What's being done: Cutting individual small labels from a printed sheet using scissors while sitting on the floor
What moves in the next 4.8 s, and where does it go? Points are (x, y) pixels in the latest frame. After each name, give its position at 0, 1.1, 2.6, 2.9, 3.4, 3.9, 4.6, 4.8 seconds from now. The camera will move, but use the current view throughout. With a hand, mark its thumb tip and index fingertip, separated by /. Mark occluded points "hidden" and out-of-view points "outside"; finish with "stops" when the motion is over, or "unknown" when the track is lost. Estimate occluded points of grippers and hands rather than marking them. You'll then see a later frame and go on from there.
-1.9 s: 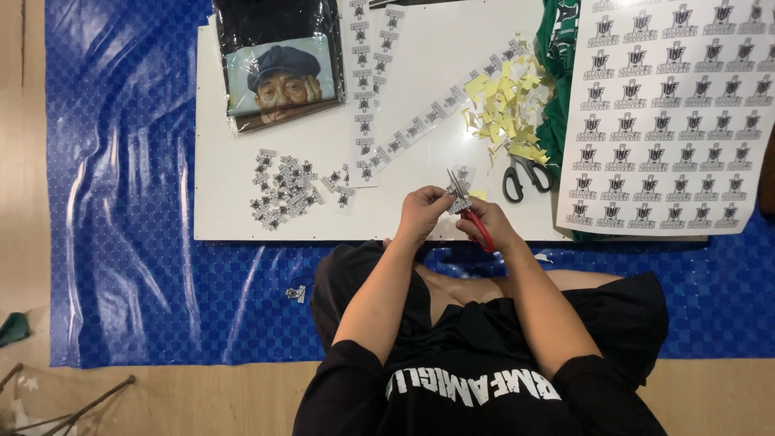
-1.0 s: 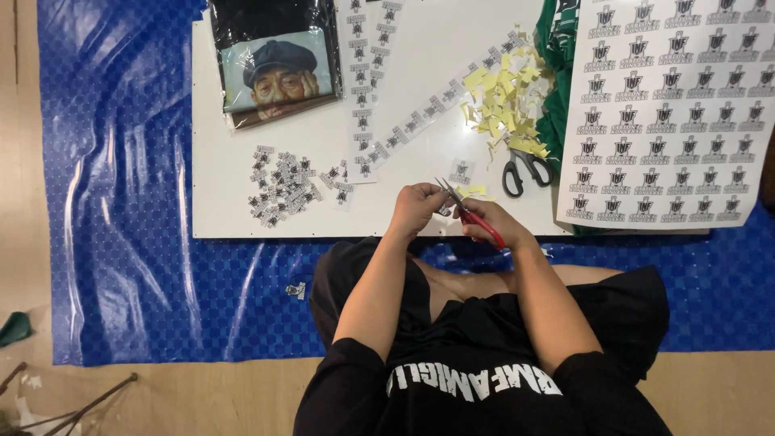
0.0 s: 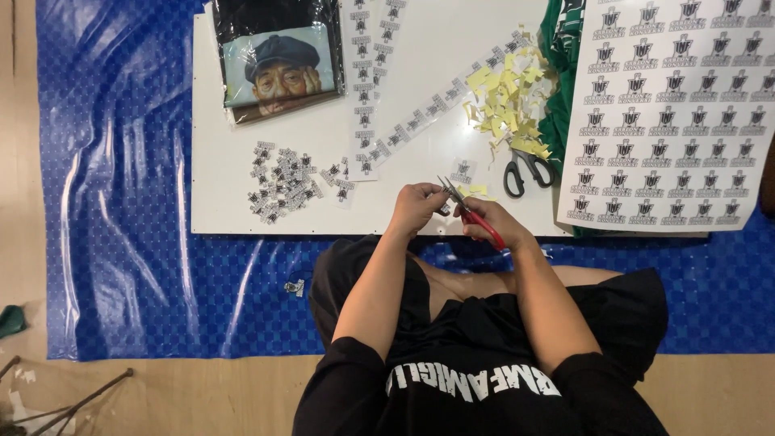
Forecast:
small printed logo label: (444, 206) (445, 206) (452, 204) (455, 206) (453, 205) (457, 206) stops

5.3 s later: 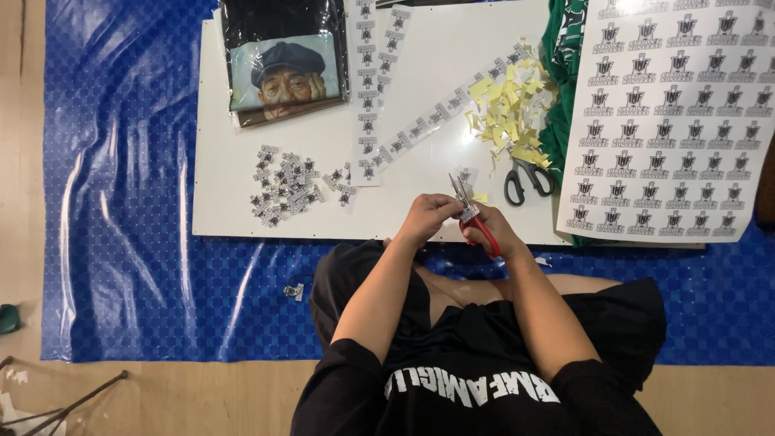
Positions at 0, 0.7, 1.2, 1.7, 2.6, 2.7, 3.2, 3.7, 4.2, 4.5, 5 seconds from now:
small printed logo label: (467, 212) (467, 212) (462, 215) (463, 215) (456, 212) (456, 212) (452, 211) (447, 208) stops
left hand: (464, 205)/(465, 210) (465, 204)/(464, 214) (459, 205)/(457, 213) (457, 209)/(458, 215) (448, 210)/(449, 215) (448, 212)/(449, 216) (445, 208)/(447, 211) (439, 206)/(444, 206) (454, 206)/(451, 205) stops

